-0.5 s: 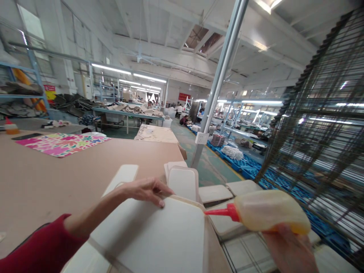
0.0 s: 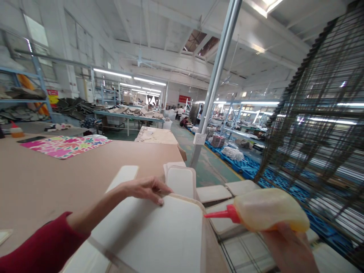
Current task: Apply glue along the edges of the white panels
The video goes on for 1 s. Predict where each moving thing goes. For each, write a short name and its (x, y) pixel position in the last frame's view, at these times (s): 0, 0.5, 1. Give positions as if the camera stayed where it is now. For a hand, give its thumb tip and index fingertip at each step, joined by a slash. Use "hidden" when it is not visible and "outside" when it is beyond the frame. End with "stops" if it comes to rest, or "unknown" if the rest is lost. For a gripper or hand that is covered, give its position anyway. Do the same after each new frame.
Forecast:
glue squeeze bottle with red nozzle: (264, 210) (261, 203) (260, 206)
large white panel with tan edging: (156, 235) (155, 239) (152, 243)
left hand: (164, 208)/(174, 203) (163, 212)/(171, 209) (159, 216)/(171, 211)
right hand: (272, 223)/(268, 210) (273, 214)/(265, 210) (269, 210)/(265, 190)

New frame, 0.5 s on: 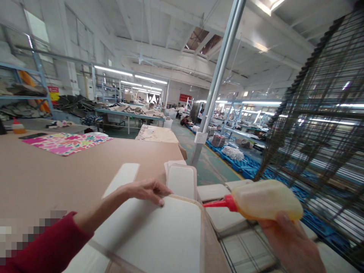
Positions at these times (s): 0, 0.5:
right hand: (274, 212)/(265, 208) (270, 207)/(266, 189)

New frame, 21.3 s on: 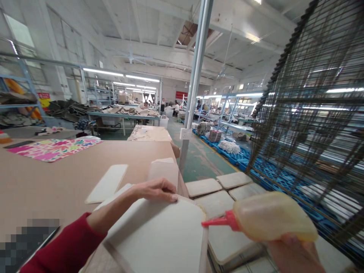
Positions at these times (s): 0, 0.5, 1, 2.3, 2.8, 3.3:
glue squeeze bottle with red nozzle: hidden (264, 218) (264, 225) (269, 235) (261, 221) (252, 211)
large white panel with tan edging: (162, 235) (157, 236) (157, 236) (156, 224) (160, 221) (159, 224)
left hand: (179, 201)/(167, 203) (175, 199)/(164, 202) (172, 196)/(164, 201) (166, 184)/(163, 191) (167, 184)/(164, 193) (163, 187)/(162, 194)

